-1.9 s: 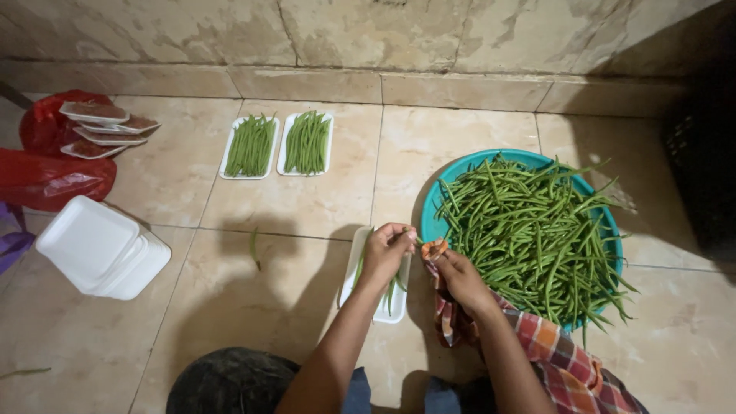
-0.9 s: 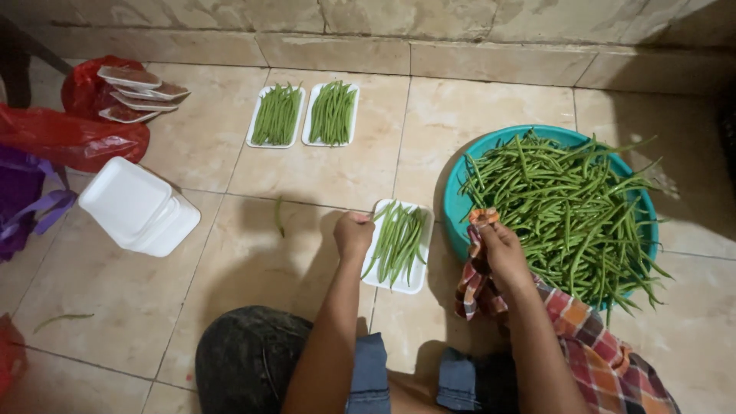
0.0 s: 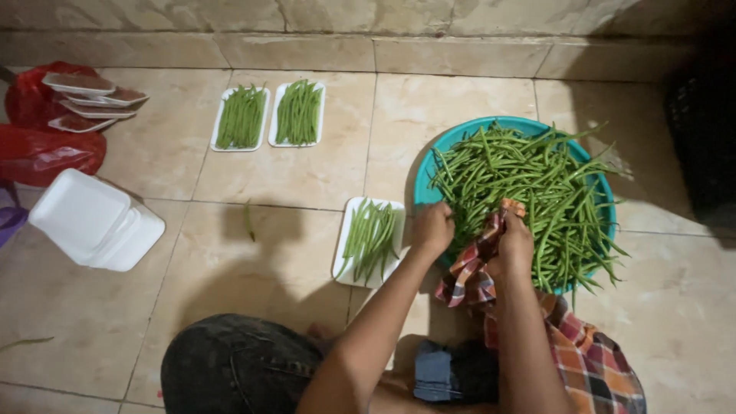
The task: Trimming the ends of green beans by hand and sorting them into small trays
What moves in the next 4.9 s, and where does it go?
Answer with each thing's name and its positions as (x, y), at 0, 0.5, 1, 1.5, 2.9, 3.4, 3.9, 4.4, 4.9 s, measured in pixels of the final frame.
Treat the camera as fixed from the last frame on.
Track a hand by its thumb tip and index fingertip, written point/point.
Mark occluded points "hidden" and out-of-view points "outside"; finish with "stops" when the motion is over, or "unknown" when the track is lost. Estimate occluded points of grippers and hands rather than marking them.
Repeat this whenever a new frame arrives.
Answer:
plaid cloth: (552, 316) (557, 323) (549, 315) (548, 314) (563, 325) (555, 316) (551, 315) (574, 328) (558, 315)
green bean: hidden (495, 192) (516, 200) (495, 218) (495, 255) (473, 196) (483, 229) (471, 211) (482, 236)
left hand: (450, 219)/(450, 214) (493, 202)/(495, 195) (493, 206)/(498, 198) (491, 227)/(490, 220) (469, 277)/(468, 267) (454, 223)/(459, 222) (467, 239)/(473, 242) (447, 235)/(454, 236) (480, 227)/(469, 222)
right hand: (507, 211)/(499, 214) (519, 214)/(512, 217) (500, 209)/(488, 209) (499, 215)/(492, 216) (544, 210)/(542, 212) (502, 201)/(495, 203) (498, 208)/(494, 208) (546, 211)/(535, 210) (501, 202)/(491, 207)

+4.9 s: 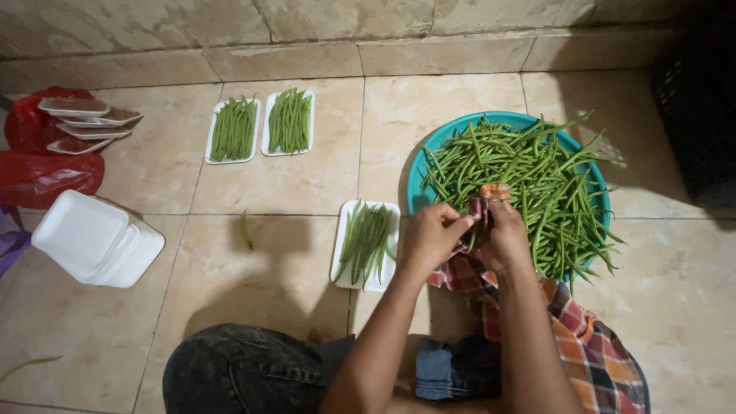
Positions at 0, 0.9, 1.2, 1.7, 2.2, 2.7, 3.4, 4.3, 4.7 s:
plaid cloth: (555, 305) (555, 303) (561, 305) (569, 311) (569, 315) (580, 329) (557, 315) (524, 294) (523, 285)
green bean: (474, 230) (391, 145) (366, 181) (361, 230) hidden hidden hidden hidden hidden
green bean: hidden hidden hidden hidden hidden hidden (474, 205) (437, 230) (439, 225)
left hand: (471, 221)/(461, 217) (378, 119)/(381, 121) (367, 165)/(367, 162) (354, 215)/(357, 218) (398, 203)/(392, 201) (463, 186)/(451, 185) (484, 208)/(482, 200) (437, 239)/(433, 236) (436, 235)/(432, 232)
right hand: (492, 195)/(483, 201) (473, 208)/(462, 209) (486, 208)/(476, 209) (498, 202)/(487, 200) (509, 204)/(502, 204) (523, 203)/(517, 209) (486, 205)/(473, 210) (437, 216)/(431, 226) (447, 211)/(436, 217)

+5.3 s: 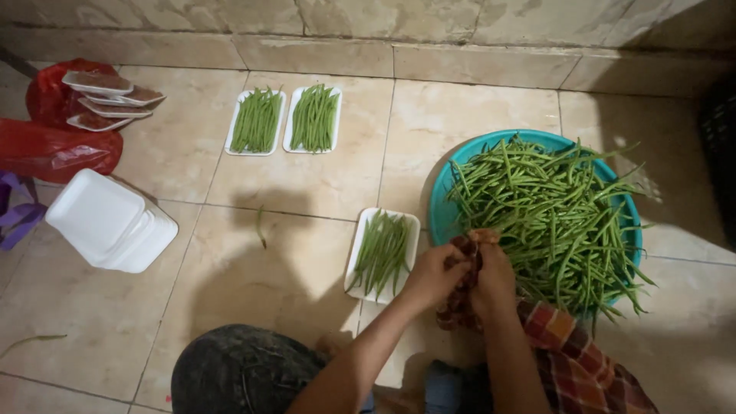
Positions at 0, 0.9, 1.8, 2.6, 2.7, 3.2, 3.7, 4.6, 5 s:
plaid cloth: (546, 328) (564, 334) (566, 334) (560, 331) (560, 331) (560, 331) (565, 332) (585, 346) (587, 352)
green bean: (450, 226) (425, 200) (481, 259) (473, 250) (473, 254) (455, 240) (436, 235) (377, 251) hidden
left hand: (466, 264)/(464, 260) (433, 235)/(438, 236) (453, 267)/(455, 282) (459, 266)/(461, 277) (458, 266)/(462, 277) (458, 244)/(464, 233) (427, 231)/(429, 225) (369, 264)/(364, 260) (406, 244)/(398, 249)
right hand: (486, 239)/(467, 245) (523, 228)/(505, 232) (521, 232)/(518, 233) (492, 225)/(481, 229) (493, 224)/(483, 228) (474, 242)/(461, 246) (468, 249)/(460, 255) (512, 239)/(503, 245) (535, 231)/(522, 236)

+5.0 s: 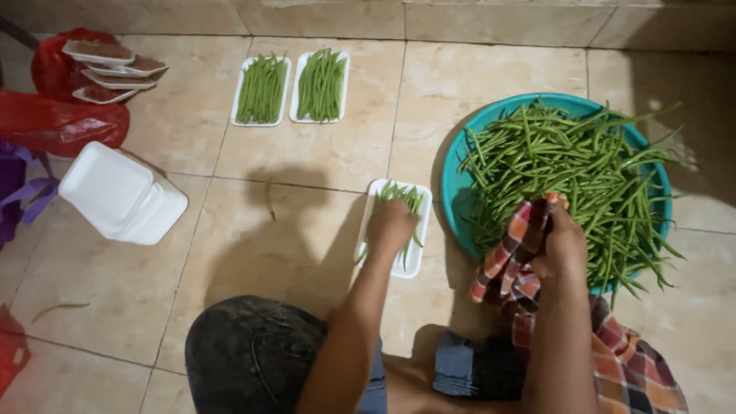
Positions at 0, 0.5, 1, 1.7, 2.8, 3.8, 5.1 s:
plaid cloth: (601, 325) (603, 332) (578, 313) (573, 307) (575, 311) (563, 303) (568, 301)
green bean: hidden hidden (502, 209) (485, 233) (456, 241) (496, 192) (479, 184)
left hand: (415, 217)/(407, 221) (506, 177)/(497, 170) (501, 214)/(503, 205) (467, 252)/(467, 246) (450, 209)/(457, 201) (472, 227)/(468, 226) (455, 227)/(457, 235)
right hand: (551, 202)/(538, 207) (564, 201)/(544, 205) (519, 201)/(497, 211) (515, 200)/(509, 201) (465, 221)/(455, 235) (479, 210)/(469, 212) (461, 222)/(453, 224)

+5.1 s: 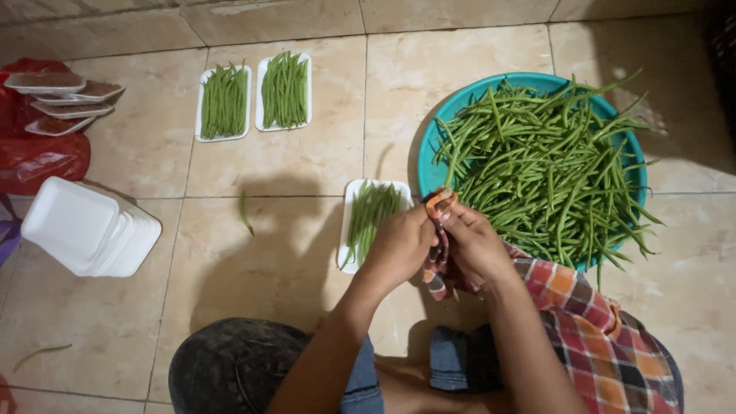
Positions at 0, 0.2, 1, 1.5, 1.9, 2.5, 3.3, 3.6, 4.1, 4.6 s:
plaid cloth: (550, 284) (549, 284) (590, 305) (571, 294) (564, 287) (561, 291) (580, 298) (566, 296) (577, 296) (577, 295)
green bean: (451, 175) (469, 173) (485, 228) (456, 175) (469, 226) (462, 215) (403, 192) (361, 194) (376, 206) (375, 220)
left hand: (432, 221)/(435, 229) (440, 228)/(435, 241) (435, 262)/(437, 277) (437, 221)/(435, 236) (445, 248)/(441, 262) (443, 237)/(445, 254) (390, 176)/(402, 177) (333, 162)/(341, 156) (383, 202)/(378, 196) (378, 209)/(371, 202)
right hand: (436, 216)/(429, 218) (445, 204)/(439, 209) (554, 178)/(540, 183) (441, 210)/(433, 219) (498, 184)/(488, 190) (487, 185)/(470, 189) (440, 217)/(435, 239) (451, 219)/(440, 234) (471, 214)/(459, 225) (469, 220)/(452, 229)

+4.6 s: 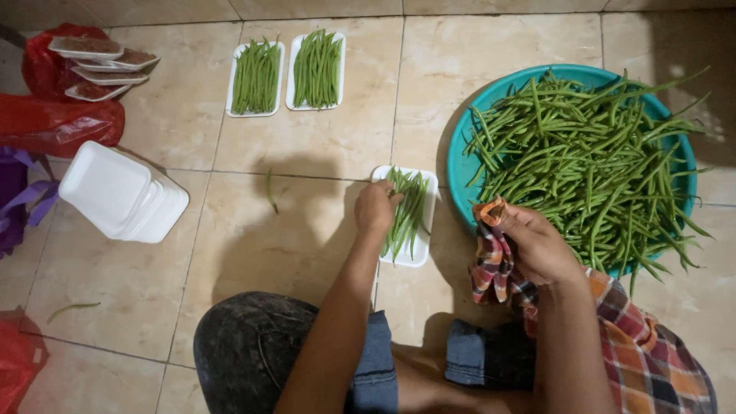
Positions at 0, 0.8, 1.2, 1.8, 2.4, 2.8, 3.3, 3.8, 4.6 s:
plaid cloth: (607, 301) (611, 306) (612, 308) (623, 314) (628, 318) (629, 318) (614, 314) (576, 288) (627, 324)
handful of green beans: hidden hidden (528, 181) (567, 166) (621, 107) (567, 159) hidden hidden hidden
green bean: hidden hidden hidden hidden hidden hidden (514, 110) (495, 161) (504, 246)
left hand: (400, 197)/(394, 190) (491, 182)/(490, 178) (541, 218)/(505, 182) (555, 185)/(527, 171) (584, 131)/(560, 141) (535, 161)/(525, 146) (503, 145)/(510, 148) (469, 214)/(467, 207) (465, 252)/(467, 252)
right hand: (497, 214)/(479, 223) (471, 240)/(471, 262) (471, 234)/(471, 257) (484, 248)/(480, 268) (488, 263)/(478, 278) (477, 258)/(483, 282) (535, 185)/(519, 193) (473, 193)/(465, 193) (609, 183)/(586, 192)

